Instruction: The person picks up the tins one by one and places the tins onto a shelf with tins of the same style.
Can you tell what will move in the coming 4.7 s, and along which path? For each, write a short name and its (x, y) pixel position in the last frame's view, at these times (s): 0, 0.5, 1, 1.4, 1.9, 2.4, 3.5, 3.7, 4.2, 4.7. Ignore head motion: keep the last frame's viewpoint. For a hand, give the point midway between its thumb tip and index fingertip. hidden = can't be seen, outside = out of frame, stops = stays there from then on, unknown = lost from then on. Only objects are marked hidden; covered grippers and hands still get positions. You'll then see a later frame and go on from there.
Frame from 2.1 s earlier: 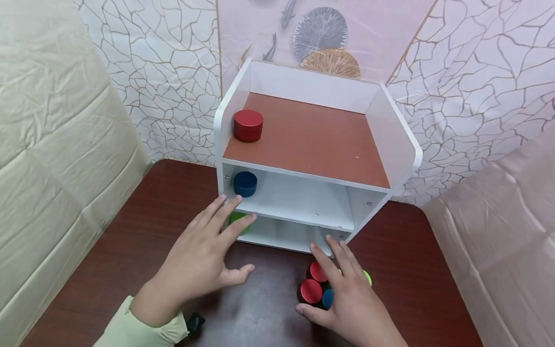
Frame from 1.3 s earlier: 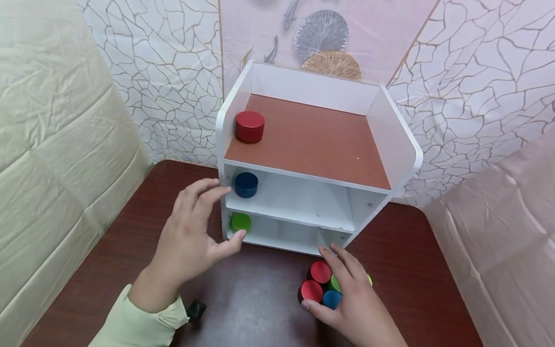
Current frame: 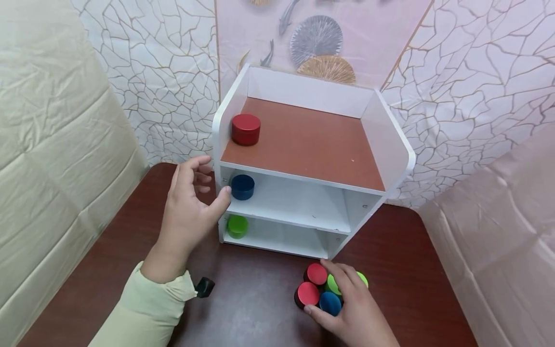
right hand: (316, 281) (316, 286) (317, 290) (317, 291) (316, 294) (313, 294) stops

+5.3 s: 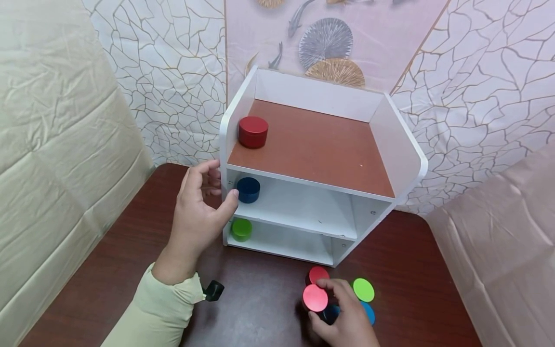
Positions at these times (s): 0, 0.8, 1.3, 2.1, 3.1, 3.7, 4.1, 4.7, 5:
round red tin: (315, 299) (330, 281) (354, 252) (338, 177) (306, 142) (302, 148) stops
right hand: (317, 296) (333, 281) (357, 252) (343, 174) (312, 137) (307, 142) (307, 145) (305, 143) (311, 143)

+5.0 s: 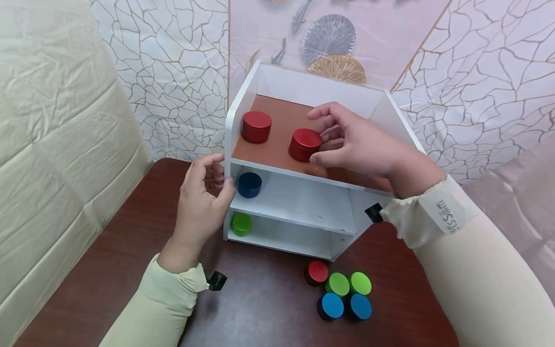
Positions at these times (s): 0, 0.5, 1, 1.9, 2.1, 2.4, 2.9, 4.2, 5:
right hand: (314, 139) (334, 143) (358, 169) (353, 249) (346, 252) (334, 256) (326, 259) (318, 271) (318, 271)

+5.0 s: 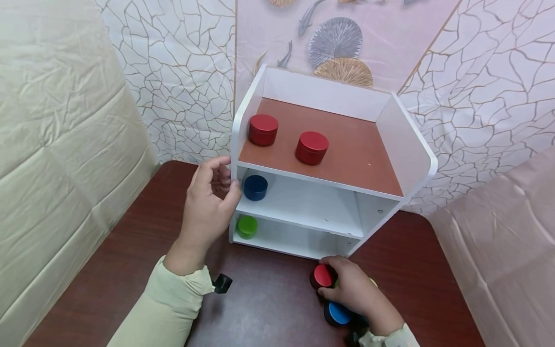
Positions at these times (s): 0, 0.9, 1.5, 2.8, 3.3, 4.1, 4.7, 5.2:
round red tin: (322, 277) (318, 274) (322, 273) (356, 247) (389, 212) (399, 164) (381, 135) (366, 144)
right hand: (324, 275) (319, 271) (321, 271) (355, 247) (388, 211) (398, 163) (382, 137) (366, 144)

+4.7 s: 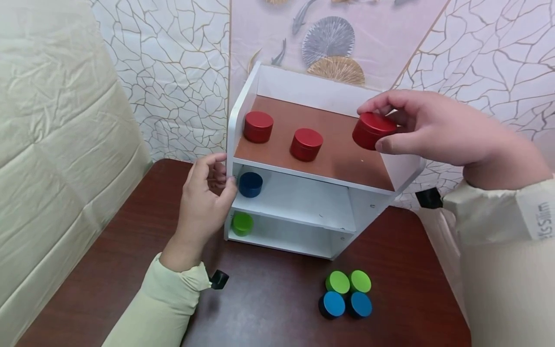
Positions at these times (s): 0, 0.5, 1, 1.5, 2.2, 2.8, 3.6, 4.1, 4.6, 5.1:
round red tin: (374, 131) (360, 140) (352, 147) stops
right hand: (374, 134) (358, 141) (352, 148) (351, 151) (349, 150) (345, 138) (362, 133) (367, 169) (360, 212) (354, 250)

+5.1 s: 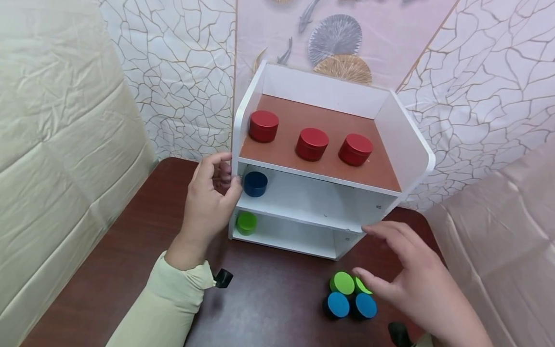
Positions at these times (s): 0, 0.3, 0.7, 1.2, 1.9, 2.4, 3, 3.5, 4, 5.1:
right hand: (360, 252) (357, 266) (357, 276) (367, 291) (365, 300) (365, 304) (364, 305) (363, 304) (363, 303) (370, 304)

